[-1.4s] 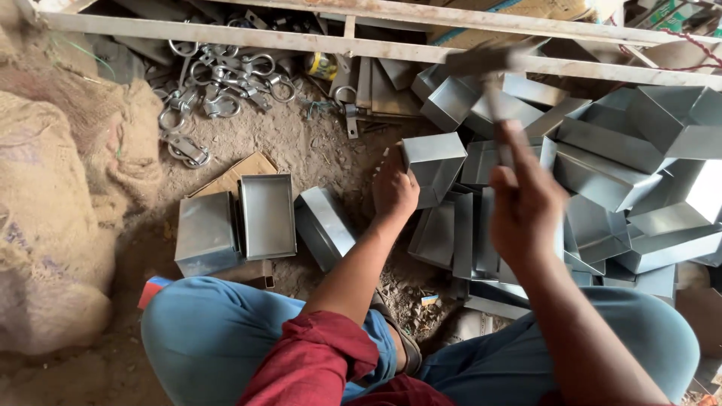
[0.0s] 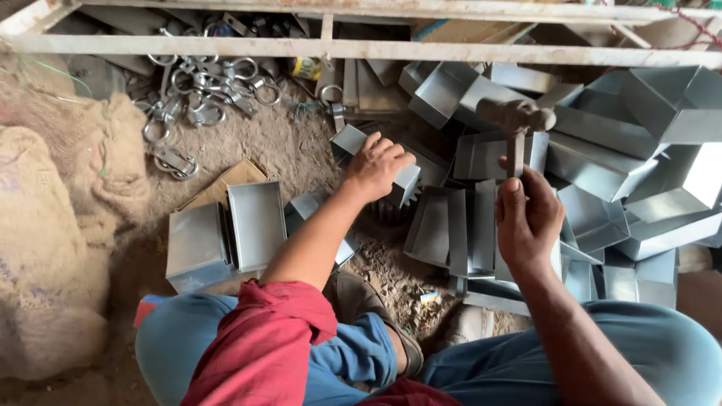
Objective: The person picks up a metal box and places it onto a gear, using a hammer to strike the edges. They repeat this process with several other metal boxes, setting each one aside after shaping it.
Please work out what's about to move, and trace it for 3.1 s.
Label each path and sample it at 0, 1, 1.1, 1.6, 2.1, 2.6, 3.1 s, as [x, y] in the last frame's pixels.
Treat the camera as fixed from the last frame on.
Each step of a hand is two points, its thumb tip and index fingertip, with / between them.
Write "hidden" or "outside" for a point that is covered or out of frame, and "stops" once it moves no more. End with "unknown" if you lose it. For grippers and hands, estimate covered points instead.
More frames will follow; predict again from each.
hammer: [516, 147] [449, 165] [436, 185] [454, 172] [454, 173] [469, 158] [470, 154]
open rectangular metal box: [376, 165] [377, 163] [376, 166] [379, 166] [377, 168] [376, 193] [383, 193]
left hand: [389, 164]/[412, 157] [394, 163]/[405, 159] [394, 164]/[405, 159] [396, 165]/[403, 160] [398, 179]/[412, 150] [396, 163]/[406, 165] [411, 181]/[409, 165]
right hand: [507, 181]/[508, 159] [460, 212]/[455, 176] [454, 212]/[448, 177] [462, 203]/[460, 167] [470, 198]/[474, 171] [476, 186]/[481, 168] [478, 182]/[484, 165]

